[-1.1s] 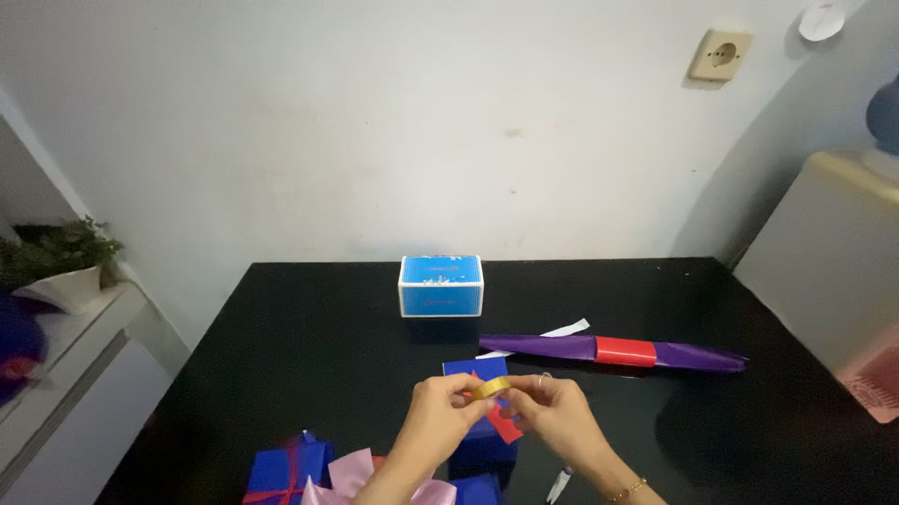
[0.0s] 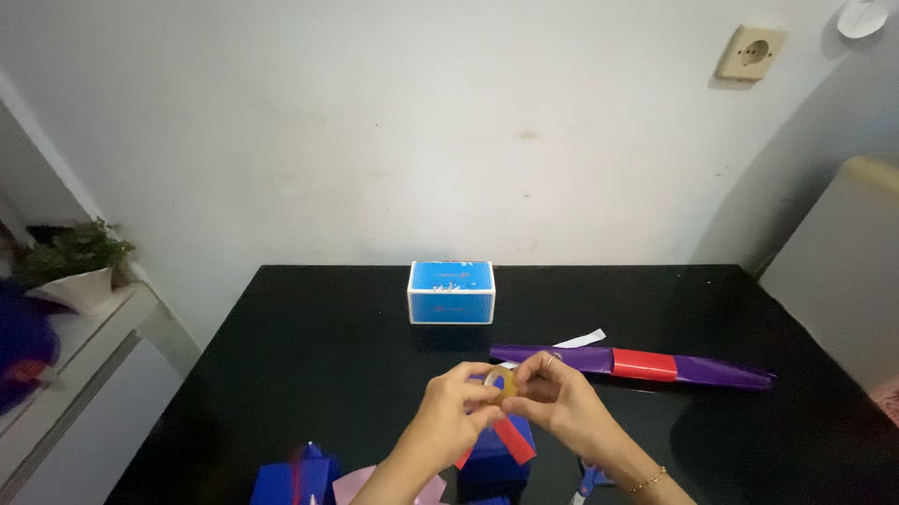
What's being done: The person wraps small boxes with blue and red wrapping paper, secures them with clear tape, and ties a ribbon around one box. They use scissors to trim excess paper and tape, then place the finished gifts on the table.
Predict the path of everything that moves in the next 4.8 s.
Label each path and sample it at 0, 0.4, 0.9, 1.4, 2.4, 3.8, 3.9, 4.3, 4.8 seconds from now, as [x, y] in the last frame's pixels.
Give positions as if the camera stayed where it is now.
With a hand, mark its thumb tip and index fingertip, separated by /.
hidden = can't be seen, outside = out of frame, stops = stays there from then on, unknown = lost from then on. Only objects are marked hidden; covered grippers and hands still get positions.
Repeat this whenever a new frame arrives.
small yellowish roll of clear tape: [500, 384] [503, 389] [496, 369] [500, 365] [492, 357] [488, 360] [488, 358] [490, 359] [469, 388]
left hand: [506, 416]/[507, 405] [508, 420]/[508, 408] [502, 394]/[493, 381] [499, 391]/[499, 373] [489, 381]/[494, 369] [485, 384]/[486, 378] [485, 382]/[487, 376] [482, 386]/[485, 377] [457, 346]/[467, 389]
right hand: [507, 405]/[515, 378] [511, 405]/[517, 387] [512, 383]/[507, 383] [505, 383]/[516, 364] [501, 376]/[505, 364] [500, 377]/[506, 364] [501, 376]/[509, 360] [498, 377]/[504, 369] [473, 409]/[483, 377]

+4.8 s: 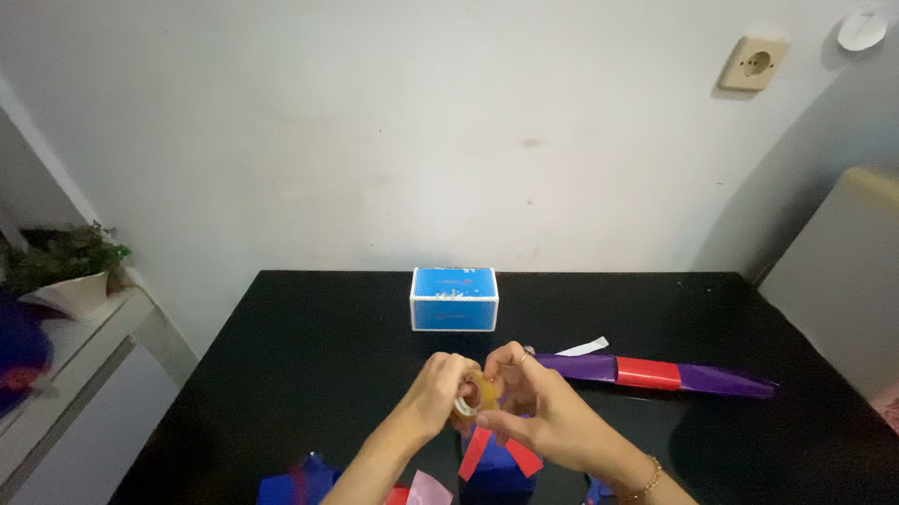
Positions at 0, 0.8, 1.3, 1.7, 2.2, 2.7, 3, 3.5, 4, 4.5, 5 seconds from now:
small yellowish roll of clear tape: [476, 396] [470, 390] [475, 393] [477, 373] [506, 368] [484, 377] [497, 386] [504, 376] [505, 379] [503, 382] [511, 389]
left hand: [464, 354]/[473, 396] [462, 355]/[468, 395] [466, 354]/[472, 395] [466, 345]/[481, 379] [510, 370]/[498, 368] [473, 371]/[470, 372] [495, 374]/[487, 373] [507, 386]/[493, 374] [509, 391]/[496, 390] [487, 376]/[491, 375] [495, 375]/[493, 374]
right hand: [481, 417]/[490, 385] [474, 411]/[483, 394] [477, 410]/[481, 379] [497, 386]/[497, 365] [518, 358]/[506, 355] [496, 394]/[501, 374] [514, 377]/[508, 389] [519, 372]/[517, 379] [518, 374]/[515, 382] [516, 372]/[514, 380] [518, 380]/[517, 373]

